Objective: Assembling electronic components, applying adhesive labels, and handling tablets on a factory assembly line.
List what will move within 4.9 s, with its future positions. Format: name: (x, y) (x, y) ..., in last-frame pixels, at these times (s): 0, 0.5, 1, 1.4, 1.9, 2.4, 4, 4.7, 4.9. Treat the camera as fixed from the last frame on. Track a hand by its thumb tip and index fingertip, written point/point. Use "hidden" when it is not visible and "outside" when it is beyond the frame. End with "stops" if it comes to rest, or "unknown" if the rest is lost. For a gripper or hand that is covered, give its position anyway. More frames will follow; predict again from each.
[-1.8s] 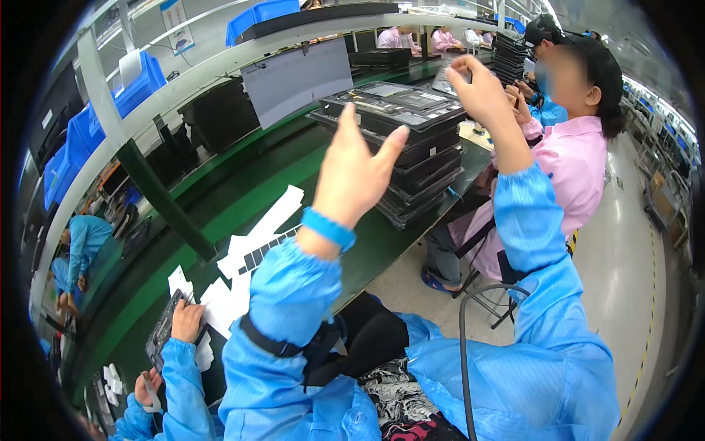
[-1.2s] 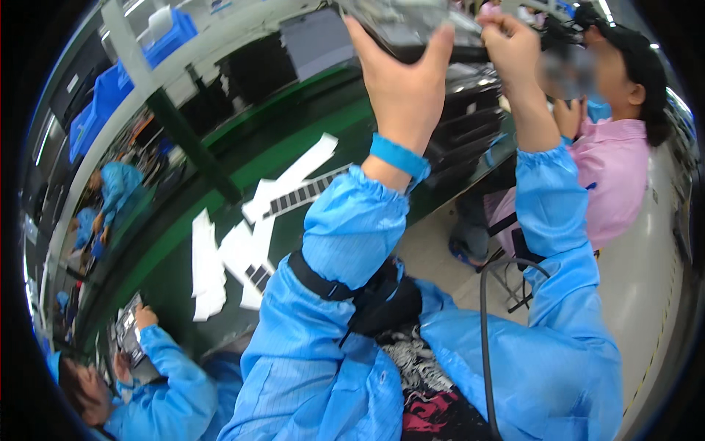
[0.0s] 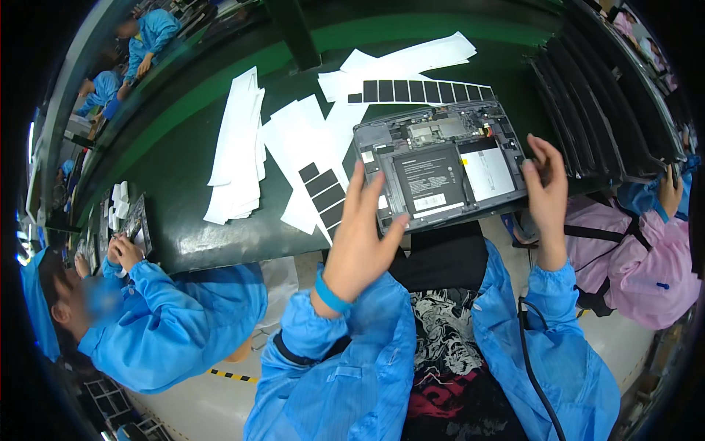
open tablet with exposed battery: (443, 163) (442, 167) (438, 174) (432, 184) (432, 187) (430, 184) (196, 75) (182, 92) (182, 92)
black tweezers: (538, 163) (558, 131) (539, 162) (538, 167) (538, 168) (535, 168) (461, 173) (462, 159) (531, 194)
left hand: (404, 218)/(381, 174) (399, 225)/(383, 186) (389, 232)/(379, 188) (381, 233)/(363, 197) (381, 232)/(342, 196) (381, 235)/(347, 196) (156, 100)/(159, 94) (122, 85)/(125, 82) outside
right hand: (533, 158)/(535, 141) (555, 120)/(540, 113) (527, 157)/(524, 142) (530, 164)/(524, 149) (533, 172)/(524, 153) (530, 171)/(521, 152) (452, 175)/(446, 163) (449, 160)/(444, 151) (517, 185)/(513, 167)

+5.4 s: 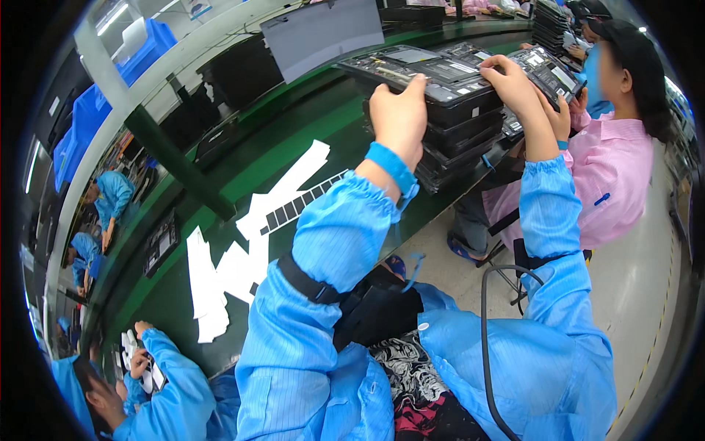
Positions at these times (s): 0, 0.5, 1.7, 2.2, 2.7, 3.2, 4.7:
open tablet with exposed battery: (424, 75) (328, 125) (326, 247) (326, 247) (326, 247) (326, 247) (325, 253)
black tweezers: (496, 69) (491, 94) hidden (265, 250) (268, 259) (275, 234) (312, 209)
small black adhesive label: hidden hidden (263, 284) (263, 284) (263, 284) (259, 259) (299, 235)
left hand: (421, 76)/(416, 84) (223, 103)/(237, 77) (303, 320)/(288, 304) (285, 303)/(272, 287) (288, 303)/(275, 283) (288, 303)/(275, 283) (303, 264)/(302, 243)
right hand: (484, 70)/(485, 66) (457, 49)/(457, 52) (388, 179)/(385, 170) (260, 254)/(266, 257) (261, 263)/(264, 263) (267, 236)/(265, 234) (308, 202)/(309, 207)

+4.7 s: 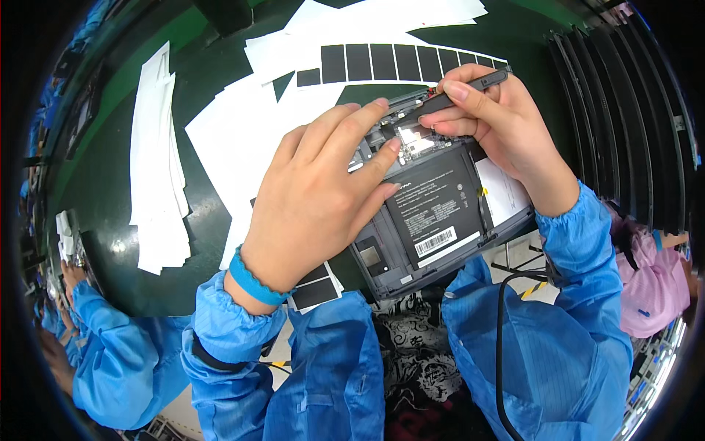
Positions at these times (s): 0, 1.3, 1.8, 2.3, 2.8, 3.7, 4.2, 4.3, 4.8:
black tweezers: (452, 97) (297, 158) (287, 160) (315, 160) (284, 158) (299, 158) (279, 162) (278, 167) (534, 95)
small black adhesive label: hidden (261, 210) (261, 210) (261, 210) (261, 210) (261, 210) (261, 210) (259, 211) (381, 175)
left hand: (375, 188)/(394, 149) (293, 238)/(260, 194) (300, 241)/(262, 203) (297, 238)/(250, 201) (292, 237)/(254, 203) (278, 232)/(249, 201) (281, 233)/(249, 202) (282, 233)/(250, 202) (261, 239)/(249, 204)
right hand: (457, 82)/(440, 86) (281, 162)/(289, 163) (272, 168)/(279, 164) (292, 156)/(282, 147) (266, 161)/(280, 160) (275, 163)/(292, 163) (261, 168)/(269, 157) (265, 173)/(263, 163) (528, 79)/(508, 64)

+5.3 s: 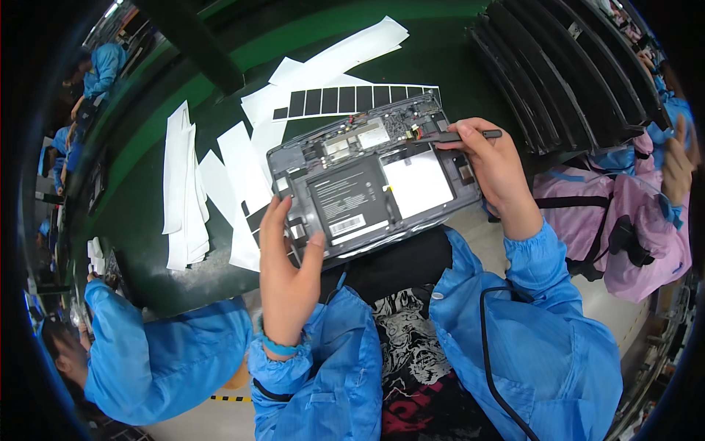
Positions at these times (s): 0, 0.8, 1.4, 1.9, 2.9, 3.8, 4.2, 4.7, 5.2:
black tweezers: (460, 136) (442, 109) (442, 110) (441, 111) (444, 114) (462, 81) (317, 68) (317, 77) (311, 86)
small black adhesive label: (416, 140) (400, 123) (401, 126) (402, 127) (400, 123) hidden hidden hidden hidden
left hand: (318, 235)/(289, 200) (436, 180)/(423, 137) (437, 183)/(423, 138) (438, 181)/(424, 139) (436, 177)/(420, 132) (390, 211)/(376, 147) (284, 137)/(282, 109) (290, 140)/(297, 115) (289, 139)/(296, 114)
right hand: (462, 125)/(450, 128) (444, 97)/(432, 105) (443, 99)/(432, 107) (445, 99)/(434, 107) (446, 103)/(434, 108) (505, 58)/(465, 72) (301, 70)/(309, 78) (300, 74)/(313, 86) (297, 84)/(303, 89)

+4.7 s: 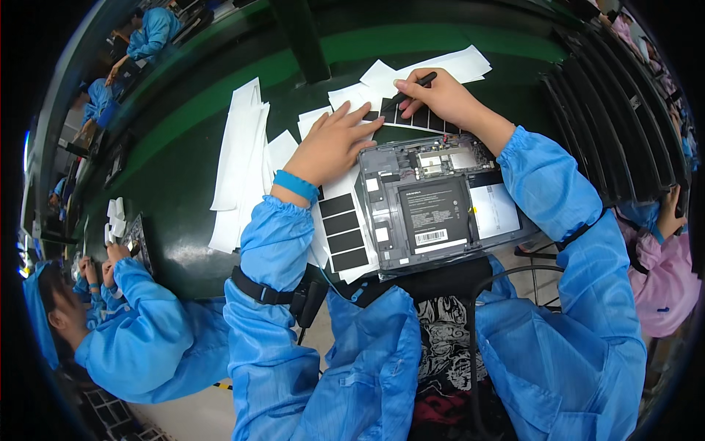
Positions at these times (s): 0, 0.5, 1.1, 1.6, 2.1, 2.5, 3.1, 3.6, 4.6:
black tweezers: (411, 89) (402, 97) (403, 97) (398, 94) (484, 76) (495, 113) (493, 122) (493, 128) (492, 129)
small black adhesive label: (373, 116) (373, 116) (373, 116) (369, 116) (436, 94) (456, 133) (456, 139) stops
left hand: (371, 144)/(381, 121) (370, 143)/(381, 119) (365, 146)/(378, 125) (361, 145)/(378, 121) (347, 147)/(373, 119) (371, 108)/(374, 104) (447, 144)/(434, 155) (449, 144)/(427, 156) (444, 147)/(418, 157)
right hand: (397, 83)/(403, 97) (391, 91)/(393, 97) (392, 91)/(396, 100) (391, 87)/(385, 88) (490, 60)/(474, 58) (496, 101)/(483, 99) (488, 115)/(480, 116) (484, 122)/(484, 124) (481, 128)/(483, 129)

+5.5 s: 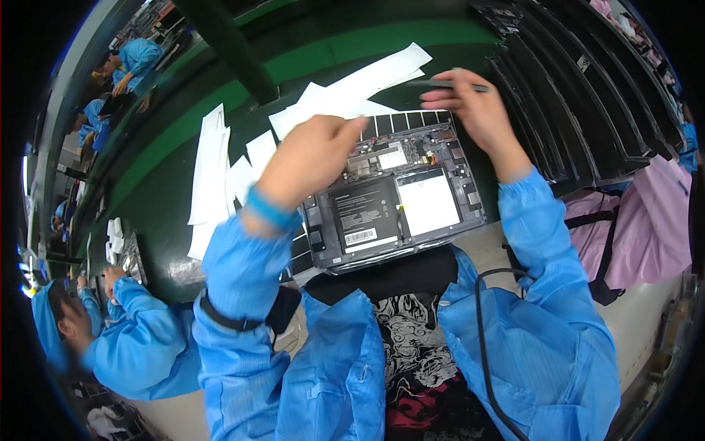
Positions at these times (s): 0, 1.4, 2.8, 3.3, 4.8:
open tablet with exposed battery: (391, 196) (191, 206) stops
open tablet with exposed battery: hidden (625, 50) hidden (371, 228) (393, 198)
black tweezers: (449, 85) hidden hidden hidden (324, 120)
left hand: (368, 133)/(345, 152) (160, 243)/(154, 235) unknown
right hand: (455, 72)/(436, 78) (221, 168)/(219, 161) unknown

